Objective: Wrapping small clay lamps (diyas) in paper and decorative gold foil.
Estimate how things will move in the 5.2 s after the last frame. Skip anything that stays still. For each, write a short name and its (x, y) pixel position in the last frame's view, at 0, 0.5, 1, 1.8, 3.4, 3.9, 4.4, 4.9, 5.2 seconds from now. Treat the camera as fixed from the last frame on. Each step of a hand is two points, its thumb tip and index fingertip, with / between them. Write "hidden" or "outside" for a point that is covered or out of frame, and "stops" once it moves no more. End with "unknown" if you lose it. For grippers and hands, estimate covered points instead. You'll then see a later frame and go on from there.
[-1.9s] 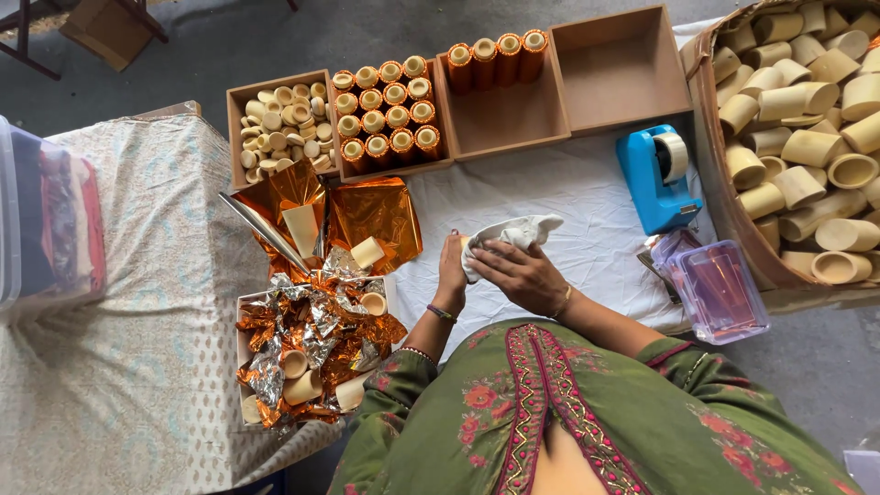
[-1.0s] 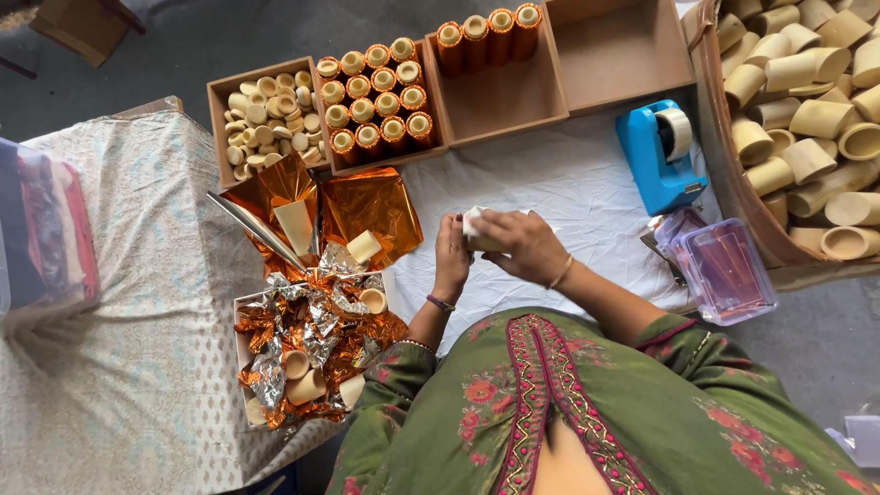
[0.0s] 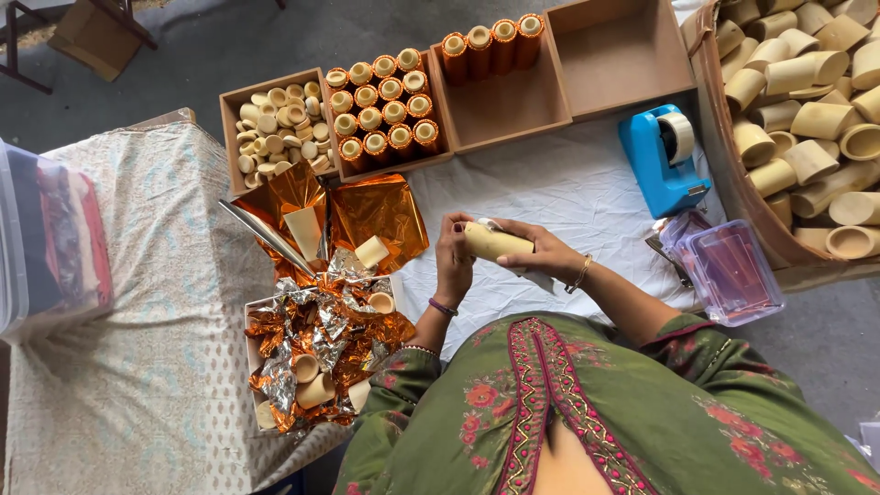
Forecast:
cream hollow cylindrical diya: (496, 245) (565, 222) (578, 245) (579, 243) (568, 227) (493, 265) (516, 263) (505, 261) (508, 257)
white wiping cloth: (533, 272) (575, 211) (588, 233) (588, 232) (576, 218) (508, 275) (547, 297) (491, 234) (547, 285)
left hand: (456, 225)/(472, 224) (497, 333)/(508, 329) (526, 354)/(539, 354) (518, 367)/(528, 358) outside/(186, 478) (469, 239)/(479, 238) (477, 242)/(490, 237) (460, 223)/(481, 230) (458, 236)/(480, 228)
right hand: (500, 262)/(489, 226) (552, 241)/(571, 202) (570, 260)/(584, 225) (571, 259)/(585, 224) (562, 243)/(573, 211) (508, 292)/(500, 287) (517, 290)/(508, 242) (506, 288)/(487, 233) (519, 270)/(492, 238)

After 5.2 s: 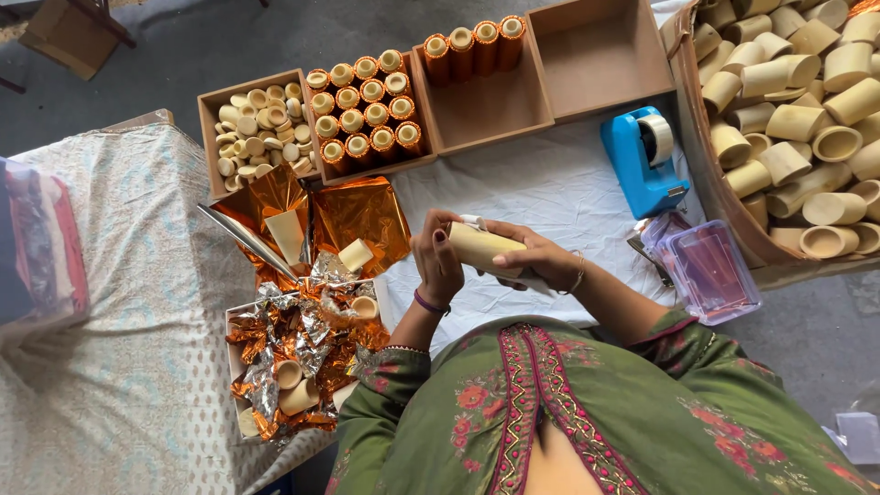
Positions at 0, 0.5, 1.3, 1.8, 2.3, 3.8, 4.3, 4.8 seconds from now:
cream hollow cylindrical diya: (485, 250) (477, 268) (515, 253) (483, 250) (493, 236) (483, 243) (484, 232) (498, 235)
white wiping cloth: (524, 278) (470, 243) (494, 226) (493, 229) (519, 260) (512, 261) (536, 208) (539, 196)
left hand: (435, 229)/(457, 222) (431, 218)/(455, 231) (529, 271)/(510, 238) (496, 260)/(486, 233) (492, 252)/(472, 232) (456, 221)/(472, 232) (458, 235)/(467, 222) (495, 250)/(475, 227)
right hand: (496, 263)/(470, 233) (475, 291)/(448, 251) (521, 209)/(500, 223) (489, 260)/(490, 237) (515, 219)/(514, 216) (508, 247)/(516, 223) (518, 233)/(525, 205) (541, 212)/(530, 213)

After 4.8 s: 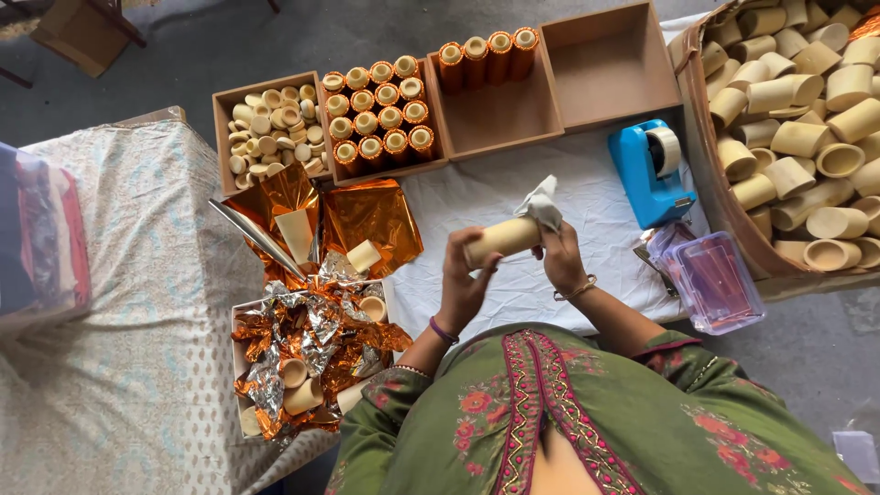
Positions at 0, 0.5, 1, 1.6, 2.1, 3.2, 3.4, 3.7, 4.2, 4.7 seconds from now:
cream hollow cylindrical diya: (502, 242) (480, 269) (488, 259) (491, 246) (497, 254) (490, 243) (494, 243) (493, 248) (492, 255) (499, 251)
white wiping cloth: (542, 206) (501, 280) (520, 253) (518, 240) (524, 249) (516, 239) (517, 240) (520, 243) (524, 255) (526, 244)
left hand: (500, 256)/(481, 233) (461, 238)/(478, 256) (461, 241)/(465, 239) (456, 225)/(466, 230) (478, 240)/(475, 236) (465, 225)/(469, 226) (462, 225)/(474, 232) (459, 232)/(466, 228) (463, 252)/(469, 238) (475, 250)/(479, 239)
right hand: (544, 222)/(533, 223) (514, 280)/(497, 273) (521, 263)/(502, 248) (523, 245)/(508, 227) (524, 257)/(509, 239) (524, 240)/(507, 217) (529, 239)/(511, 226) (519, 247)/(504, 232) (517, 254)/(500, 248) (519, 254)/(505, 249)

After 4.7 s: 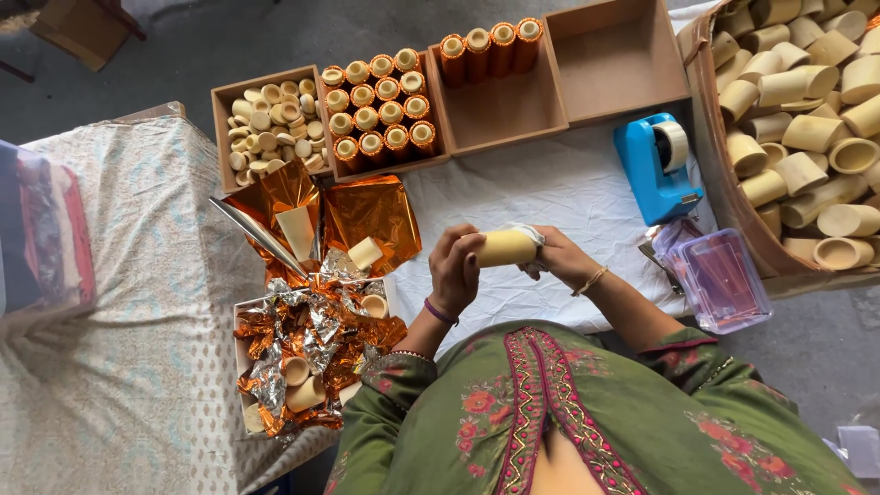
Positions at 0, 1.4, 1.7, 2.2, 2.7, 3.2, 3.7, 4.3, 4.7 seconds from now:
left hand: (477, 248)/(480, 236) (475, 222)/(482, 233) (476, 225)/(475, 225) (486, 239)/(481, 227) (483, 236)/(479, 226) (502, 250)/(490, 236) (500, 241)/(491, 227) stops
right hand: (522, 249)/(508, 244) (535, 240)/(525, 223) (527, 245)/(514, 230) (527, 240)/(515, 235) (530, 243)/(520, 224) (528, 249)/(515, 236) (531, 240)/(518, 227) (526, 242)/(515, 233) (527, 245)/(515, 234)

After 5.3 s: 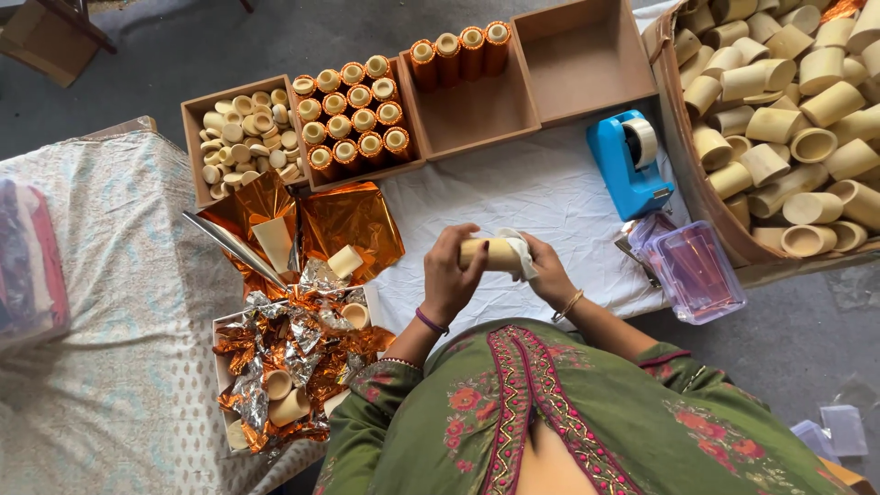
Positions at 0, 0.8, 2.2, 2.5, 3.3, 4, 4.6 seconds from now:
cream hollow cylindrical diya: (492, 254) (500, 263) (459, 213) (464, 234) (482, 230) (475, 236) (474, 234)
white wiping cloth: (518, 254) (523, 253) (465, 234) (475, 225) (502, 211) (487, 231) (493, 233)
left hand: (485, 241)/(475, 229) (513, 286)/(511, 264) (461, 222)/(455, 218) (459, 224)/(461, 226) (456, 221)/(464, 216) (468, 229)/(475, 217) (469, 230)/(476, 220)
right hand: (511, 253)/(501, 241) (529, 245)/(515, 231) (476, 258)/(471, 220) (476, 266)/(477, 219) (492, 267)/(487, 231) (486, 265)/(485, 216) (486, 270)/(483, 223)

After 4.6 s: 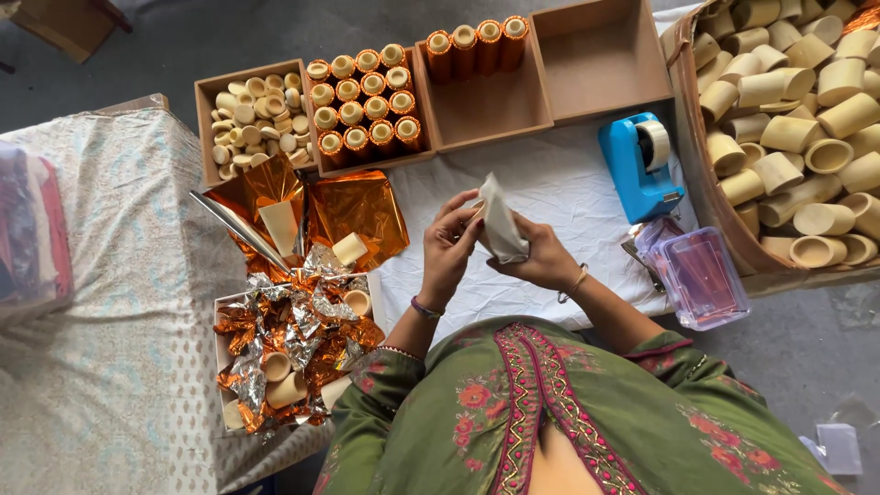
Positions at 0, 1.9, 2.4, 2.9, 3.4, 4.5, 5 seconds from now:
cream hollow cylindrical diya: (483, 224) (489, 215) (502, 199) (498, 215) (475, 228) (460, 200) (492, 228)
white wiping cloth: (502, 224) (516, 201) (530, 189) (524, 207) (506, 217) (493, 202) (511, 215)
right hand: (493, 262)/(493, 213) (495, 249)/(497, 221) (498, 230)/(502, 218) (497, 236)/(498, 225) (488, 253)/(492, 226) (494, 220)/(507, 181) (497, 266)/(490, 234)

